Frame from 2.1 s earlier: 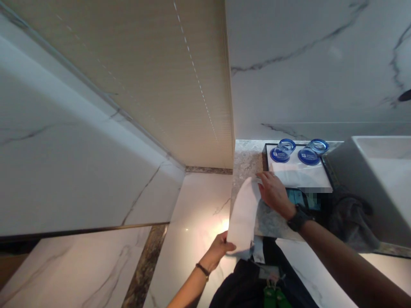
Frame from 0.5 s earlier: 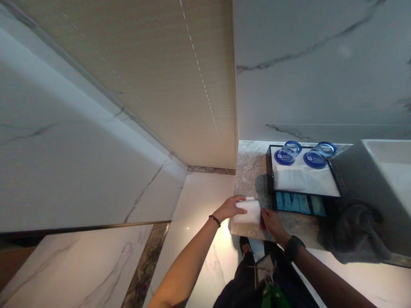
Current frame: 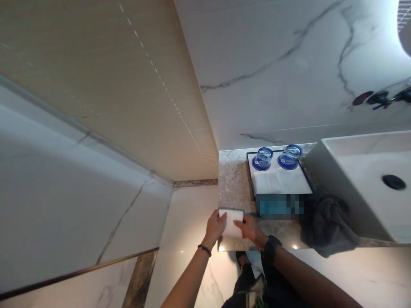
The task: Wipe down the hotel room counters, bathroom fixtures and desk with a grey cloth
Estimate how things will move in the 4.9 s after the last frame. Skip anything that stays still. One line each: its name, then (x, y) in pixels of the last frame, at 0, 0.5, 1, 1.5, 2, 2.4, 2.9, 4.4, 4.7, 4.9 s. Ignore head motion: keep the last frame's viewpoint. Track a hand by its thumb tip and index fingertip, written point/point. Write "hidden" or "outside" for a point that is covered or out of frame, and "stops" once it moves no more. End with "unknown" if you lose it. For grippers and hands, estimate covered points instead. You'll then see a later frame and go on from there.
small white washcloth: (232, 222) (294, 185) (293, 179) (302, 180) stops
small white washcloth: (276, 183) (273, 176) (269, 181) (243, 175) (237, 216) (235, 219) (236, 224) (234, 231) (224, 188) (226, 213)
left hand: (224, 213)/(224, 215) (277, 180)/(274, 175) (260, 179)/(262, 175) (230, 186)/(236, 180) (225, 226)/(230, 216) (228, 208)/(232, 208) (218, 224)/(225, 223) (185, 226)/(182, 226) (142, 181)/(149, 175) (158, 233)/(167, 227)
right hand: (233, 218)/(235, 223) (306, 177)/(305, 177) (305, 172)/(302, 169) (297, 182)/(291, 177) (248, 235)/(241, 231) (243, 226)/(237, 209) (244, 213)/(245, 215) (267, 214)/(268, 218) (276, 178)/(273, 177) (290, 249)/(279, 239)

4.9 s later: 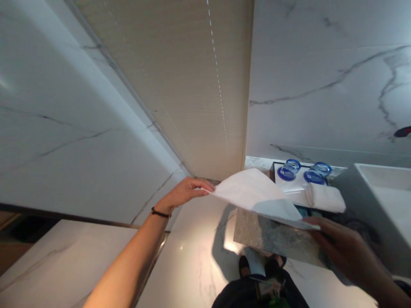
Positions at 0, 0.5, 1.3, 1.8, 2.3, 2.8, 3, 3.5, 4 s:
small white washcloth: (258, 195) (256, 229) (257, 227) (254, 224) (258, 229) (262, 234) (262, 234) (259, 234) (255, 236)
left hand: (209, 193)/(212, 194) (229, 224)/(229, 224) (234, 208)/(236, 202) (245, 199)/(249, 198) (241, 198)/(243, 199) (239, 211)/(240, 213) (241, 212)/(241, 213) (226, 219)/(232, 222) (232, 223)/(234, 220)
right hand: (311, 231)/(301, 225) (284, 263)/(279, 265) (281, 247)/(285, 245) (265, 220)/(266, 222) (284, 232)/(279, 230) (295, 236)/(287, 230) (297, 237)/(290, 235) (287, 261)/(277, 257) (286, 249)/(282, 247)

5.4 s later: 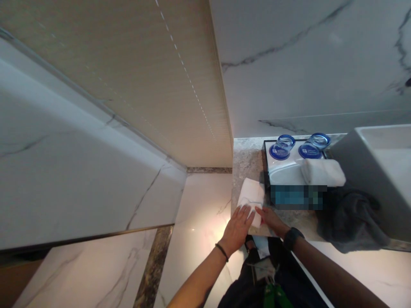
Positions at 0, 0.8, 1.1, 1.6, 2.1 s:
small white washcloth: (251, 200) (250, 205) (254, 203) (296, 166) (304, 167)
left hand: (247, 226)/(255, 214) (242, 198)/(241, 193) (246, 199)/(243, 198) (278, 163)/(273, 161) (292, 182)/(294, 164)
right hand: (251, 207)/(251, 215) (265, 213)/(262, 211) (254, 208)/(255, 210) (296, 172)/(295, 173) (328, 161)/(329, 151)

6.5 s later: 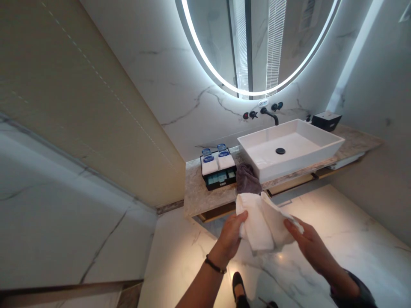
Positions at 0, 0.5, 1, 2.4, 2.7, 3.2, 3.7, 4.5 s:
long white hand towel: (263, 222) (281, 219) (257, 238) (260, 221) (255, 226) (254, 233) (257, 240) (261, 255)
left hand: (250, 211)/(252, 219) (172, 215)/(175, 211) (217, 199)/(218, 197) (248, 216)/(236, 192) (250, 216)/(241, 196) (255, 226)/(249, 201) (245, 243)/(238, 222) (244, 271)/(241, 212)

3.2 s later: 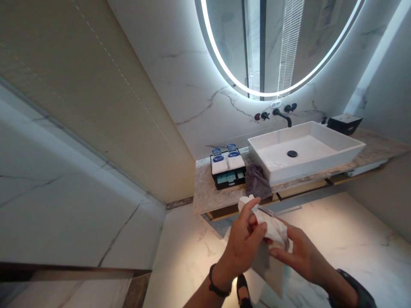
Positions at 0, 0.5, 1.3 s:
long white hand towel: (268, 233) (270, 240) (274, 255)
left hand: (271, 226)/(263, 201) (259, 242)/(250, 221) (258, 269)/(253, 211)
right hand: (269, 243)/(261, 223) (279, 244)/(268, 226) (292, 248)/(277, 235)

